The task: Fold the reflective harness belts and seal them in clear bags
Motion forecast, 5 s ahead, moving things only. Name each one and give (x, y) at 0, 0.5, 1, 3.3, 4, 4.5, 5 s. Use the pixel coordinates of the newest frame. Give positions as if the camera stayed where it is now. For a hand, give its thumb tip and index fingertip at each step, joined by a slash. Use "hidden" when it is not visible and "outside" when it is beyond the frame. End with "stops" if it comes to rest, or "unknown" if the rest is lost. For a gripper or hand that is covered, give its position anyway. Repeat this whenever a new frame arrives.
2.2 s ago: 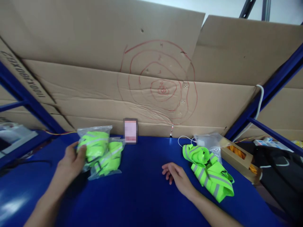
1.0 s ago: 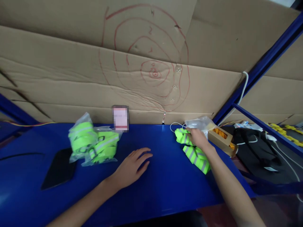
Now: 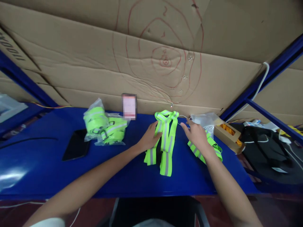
neon reflective harness belt: (164, 136) (166, 139) (169, 144) (161, 151) (156, 132) (151, 129) (155, 123)
left hand: (162, 133)/(160, 122) (169, 142)/(174, 136) (160, 165)/(164, 159) (145, 112)/(142, 104) (165, 112)/(167, 104) (164, 116)/(168, 104) (162, 107)/(165, 95)
right hand: (179, 123)/(182, 120) (145, 188)/(151, 159) (162, 171)/(164, 154) (216, 121)/(217, 106) (177, 109)/(171, 93) (162, 126)/(165, 99) (170, 115)/(167, 118)

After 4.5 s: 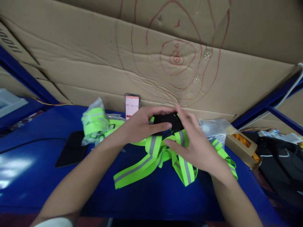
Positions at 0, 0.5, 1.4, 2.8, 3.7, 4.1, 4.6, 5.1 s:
neon reflective harness belt: (160, 150) (164, 143) (169, 136) (172, 141) (176, 140) (173, 140) (176, 140) (179, 139)
left hand: (174, 127)/(179, 111) (174, 117)/(175, 99) (186, 134)/(185, 119) (185, 142)/(185, 138) (185, 159)/(183, 166) (186, 153)/(185, 161) (186, 153)/(196, 157) (179, 158)/(181, 169)
right hand: (170, 137)/(177, 104) (181, 125)/(177, 128) (185, 116)/(172, 119) (171, 129)/(173, 120) (183, 123)/(174, 132) (178, 127)/(174, 119) (175, 128)/(174, 120) (182, 121)/(177, 135)

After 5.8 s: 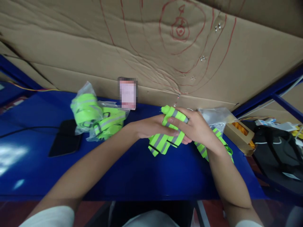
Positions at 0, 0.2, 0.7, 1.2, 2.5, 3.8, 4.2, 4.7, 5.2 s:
neon reflective harness belt: (169, 129) (173, 129) (176, 128) (171, 132) (159, 157) (165, 168) (162, 165) (157, 161) (162, 154)
left hand: (183, 138)/(189, 139) (183, 144)/(191, 137) (179, 146)/(182, 146) (180, 148)/(186, 144) (165, 169)/(165, 165) (163, 187)/(164, 182) (164, 178)/(163, 174) (167, 172)/(168, 170) (170, 168)/(162, 173)
right hand: (168, 119)/(165, 113) (175, 112)/(174, 113) (185, 106)/(178, 118) (175, 118)/(169, 112) (165, 142)/(166, 144) (165, 142)/(162, 148) (165, 146)/(163, 144) (155, 159)/(158, 141) (161, 148)/(159, 145)

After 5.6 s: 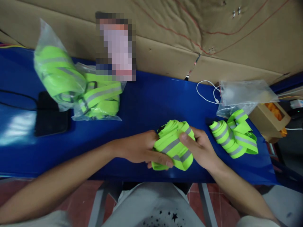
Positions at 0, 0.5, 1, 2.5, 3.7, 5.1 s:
neon reflective harness belt: (174, 145) (180, 134) (188, 122) (173, 135) (178, 140) (163, 120)
clear zip bag: (245, 96) (245, 96) (245, 96) (245, 96) (233, 88) (170, 88)
left hand: (177, 165)/(168, 165) (173, 141)/(167, 126) (182, 149)/(177, 113) (180, 152)/(172, 122) (182, 155)/(178, 134) (172, 131)/(159, 107)
right hand: (177, 134)/(169, 135) (179, 135)/(178, 122) (192, 124)/(189, 116) (184, 144)/(175, 123) (217, 98)/(218, 96) (180, 128)/(166, 123)

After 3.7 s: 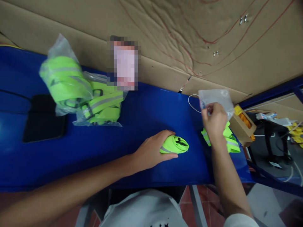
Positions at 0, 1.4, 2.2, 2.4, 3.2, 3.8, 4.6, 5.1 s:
neon reflective harness belt: (175, 144) (162, 127) (165, 124) (166, 123) (168, 115) (164, 133) (162, 147) (159, 149)
clear zip bag: (216, 102) (169, 101) (166, 100) (162, 100) (169, 114) (166, 140) (163, 143) (161, 143)
left hand: (179, 158)/(175, 139) (171, 136)/(159, 115) (168, 125)/(163, 116) (168, 126)/(164, 116) (173, 144)/(174, 134) (160, 122)/(155, 104) (167, 125)/(169, 127) (161, 116)/(167, 117)
right hand: (205, 109)/(205, 108) (177, 134)/(168, 128) (165, 133)/(162, 124) (167, 131)/(165, 124) (170, 127)/(174, 124) (172, 147)/(179, 130) (179, 122)/(175, 126) (181, 125)/(178, 126)

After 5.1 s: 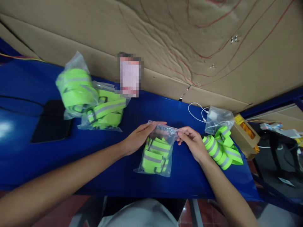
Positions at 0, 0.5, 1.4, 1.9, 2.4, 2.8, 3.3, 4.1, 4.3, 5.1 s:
neon reflective harness belt: (157, 156) (158, 161) (160, 172) (159, 178) (159, 174) (158, 178) (159, 164) (165, 125) (164, 124) (162, 122)
clear zip bag: (157, 149) (159, 155) (160, 166) (159, 173) (159, 171) (158, 175) (162, 158) (165, 122) (165, 121) (162, 121)
left hand: (159, 122)/(166, 124) (165, 133)/(169, 128) (169, 157)/(172, 136) (170, 165)/(178, 143) (168, 141)/(165, 146) (168, 142)/(165, 148) (161, 129)/(160, 133) (159, 134)/(161, 124) (160, 137)/(161, 124) (159, 130)/(157, 126)
right hand: (179, 132)/(177, 133) (177, 135)/(178, 138) (171, 142)/(173, 145) (168, 150)/(168, 150) (169, 145)/(171, 149) (168, 148)/(168, 149) (186, 133)/(183, 132) (205, 124)/(208, 120) (194, 126)/(194, 122) (211, 151)/(216, 138)

